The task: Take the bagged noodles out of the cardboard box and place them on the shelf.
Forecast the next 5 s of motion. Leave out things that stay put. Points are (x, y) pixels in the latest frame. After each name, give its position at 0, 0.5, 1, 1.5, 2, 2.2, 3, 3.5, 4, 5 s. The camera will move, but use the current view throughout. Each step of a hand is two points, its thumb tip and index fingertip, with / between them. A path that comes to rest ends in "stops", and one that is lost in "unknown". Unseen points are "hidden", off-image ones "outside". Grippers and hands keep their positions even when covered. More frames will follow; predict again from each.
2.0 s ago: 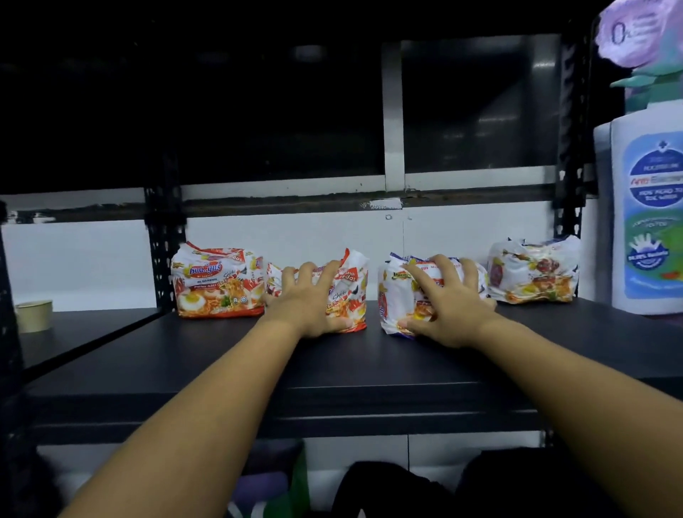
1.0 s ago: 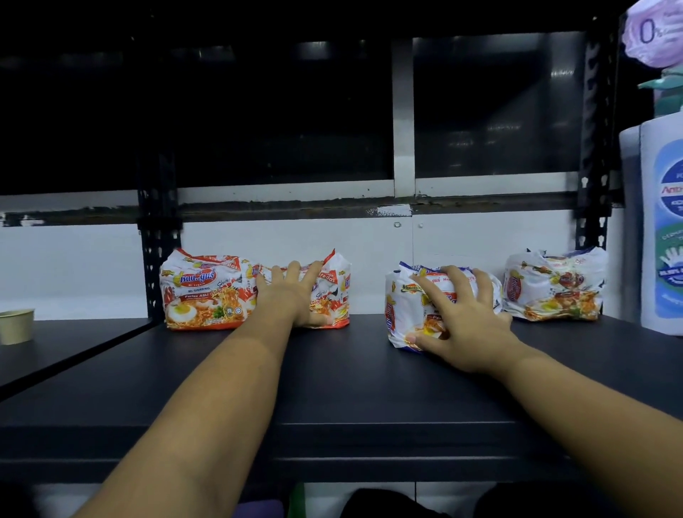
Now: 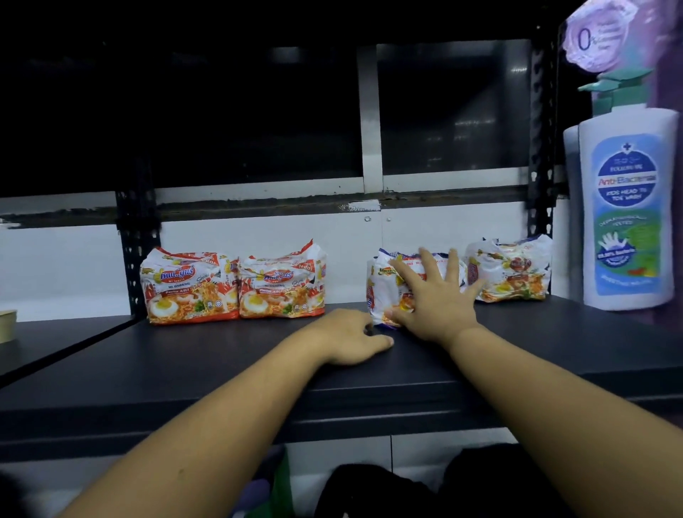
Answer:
blue and white noodle pack: (416, 289) (435, 283) (434, 278) (434, 277) (436, 276) (436, 276) (436, 276) (436, 276) hidden hidden
left hand: (391, 337)/(372, 337) (396, 336)/(380, 337) (396, 335)/(382, 338) (395, 336)/(381, 334) (398, 338)/(381, 325) (398, 337)/(381, 330) (391, 383)/(389, 369) outside outside outside
right hand: (386, 307)/(396, 256) (415, 304)/(419, 255) (422, 303)/(418, 253) (419, 301)/(419, 252) (415, 337)/(408, 303) (427, 352)/(420, 334) (441, 359)/(433, 365) outside outside outside

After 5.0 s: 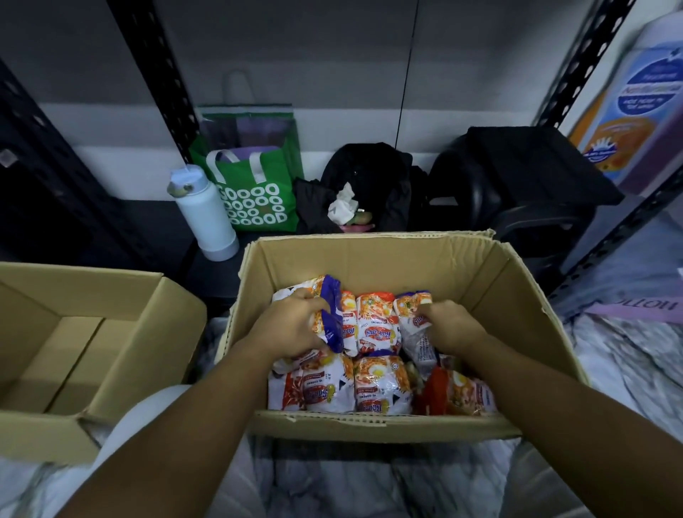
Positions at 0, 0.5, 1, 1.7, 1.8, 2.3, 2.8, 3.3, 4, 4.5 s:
blue and white noodle pack: (309, 317) (341, 342) (332, 380) (332, 380) (332, 380) (332, 380) (332, 380) (332, 380) (335, 351) (379, 318)
blue and white noodle pack: (416, 329) (425, 306) (364, 298) (353, 304) (356, 303) (457, 299) (449, 352) stops
red and white noodle pack: (457, 393) (457, 393) (457, 393) (445, 379) (446, 378) (377, 359) (382, 270) (358, 329) (311, 298) (315, 289)
left hand: (329, 350)/(330, 310) (372, 309)/(364, 276) (371, 315)/(360, 247) (361, 299)/(350, 267) (363, 294)/(351, 265) (378, 295)/(378, 279) (389, 280)/(359, 237) (360, 336)/(381, 242) (309, 288)/(290, 260) (312, 275)/(297, 240)
right hand: (438, 327)/(418, 313) (457, 264)/(450, 258) (406, 255)/(395, 266) (445, 388)/(445, 382) (445, 378)/(439, 374) (367, 318)/(380, 305) (428, 215)/(407, 261) (386, 319)/(375, 261) (337, 321)/(364, 302) (414, 318)/(410, 330)

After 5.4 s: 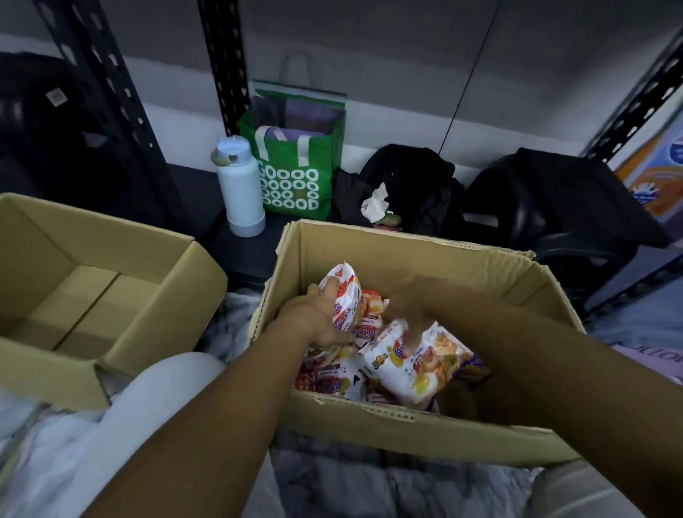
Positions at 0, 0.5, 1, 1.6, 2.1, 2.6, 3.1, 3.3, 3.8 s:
blue and white noodle pack: (414, 363) (444, 346) (441, 326) (420, 309) (429, 316) (678, 258) hidden hidden hidden
red and white noodle pack: (336, 308) (337, 311) (346, 292) (347, 292) (347, 293) (375, 208) outside outside outside
left hand: (352, 341)/(333, 275) (347, 326)/(339, 274) (369, 321)/(378, 265) (366, 315)/(378, 269) (363, 308)/(375, 269) (386, 230)/(421, 154) outside outside outside
right hand: (405, 353)/(382, 316) (426, 334)/(441, 308) (402, 328)/(407, 278) (390, 336)/(398, 289) (405, 330)/(403, 286) (506, 265)/(505, 189) outside unknown

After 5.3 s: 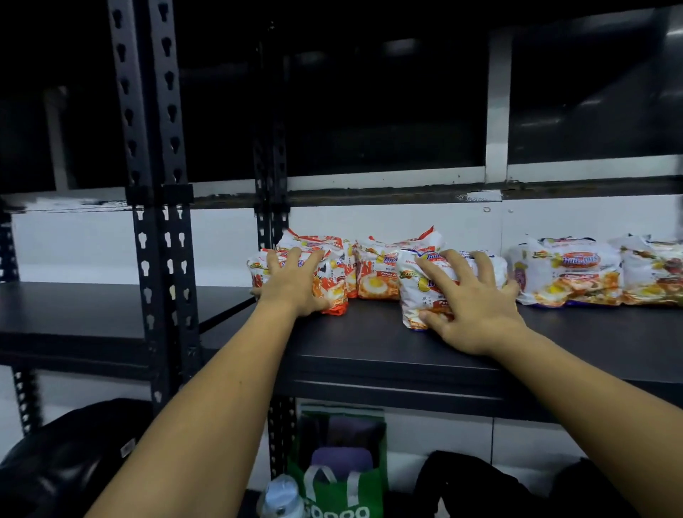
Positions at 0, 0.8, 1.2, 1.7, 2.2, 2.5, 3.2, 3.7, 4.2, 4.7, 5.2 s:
blue and white noodle pack: (452, 290) (448, 290) (451, 288) (455, 289) (581, 305) outside outside outside outside outside outside
left hand: (334, 303)/(318, 249) (348, 301)/(337, 239) (375, 302)/(356, 252) (421, 338)/(401, 327) (451, 344)/(438, 333) (597, 354)/(560, 335) (680, 353)/(620, 328) outside/(629, 329) outside/(631, 331) (646, 346)/(630, 355) outside/(647, 390)
right hand: (421, 308)/(421, 255) (419, 308)/(421, 253) (419, 305)/(420, 252) (431, 305)/(425, 257) (560, 324)/(541, 268) (652, 330)/(632, 268) outside outside/(681, 257) outside/(680, 252) outside/(647, 335) outside/(664, 351)

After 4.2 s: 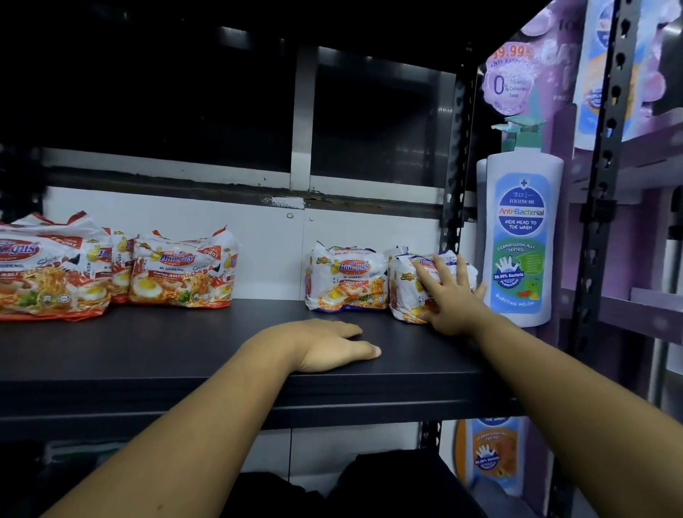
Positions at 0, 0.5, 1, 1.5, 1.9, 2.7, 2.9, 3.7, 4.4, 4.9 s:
left hand: (381, 345)/(365, 330) (358, 342)/(354, 352) (347, 365)/(333, 384) outside outside outside outside outside outside outside
right hand: (423, 316)/(416, 262) (380, 342)/(367, 332) (379, 350)/(365, 346) outside outside outside outside outside outside outside

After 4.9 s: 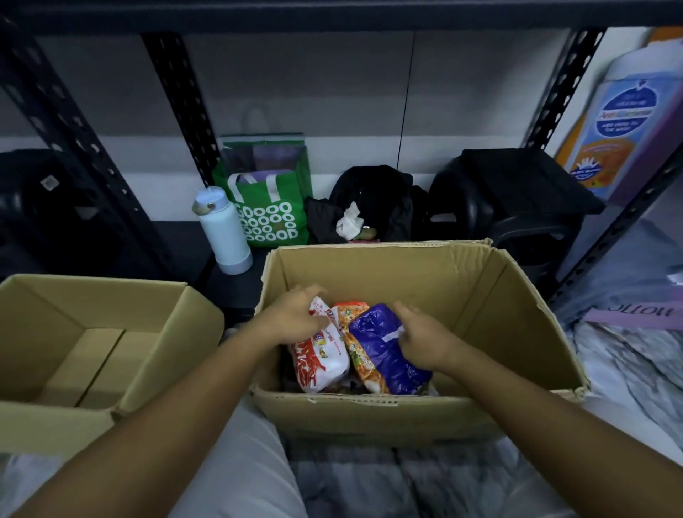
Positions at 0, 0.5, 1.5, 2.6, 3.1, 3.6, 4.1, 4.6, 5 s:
blue and white noodle pack: (388, 350) (386, 359) (395, 357) (384, 348) (380, 349) (388, 349) (459, 277) outside outside
red and white noodle pack: (318, 347) (316, 351) (321, 333) (334, 323) (332, 318) (331, 319) (335, 248) outside outside
left hand: (327, 319)/(324, 293) (342, 329)/(317, 303) (338, 344)/(325, 294) (336, 348)/(359, 292) (352, 338)/(360, 299) (347, 333)/(358, 298) (347, 270)/(373, 222) outside outside
right hand: (402, 333)/(385, 305) (350, 346)/(367, 313) (360, 336)/(361, 312) (388, 361)/(365, 315) (379, 373)/(361, 333) (379, 366)/(364, 333) (440, 280)/(424, 227) outside outside

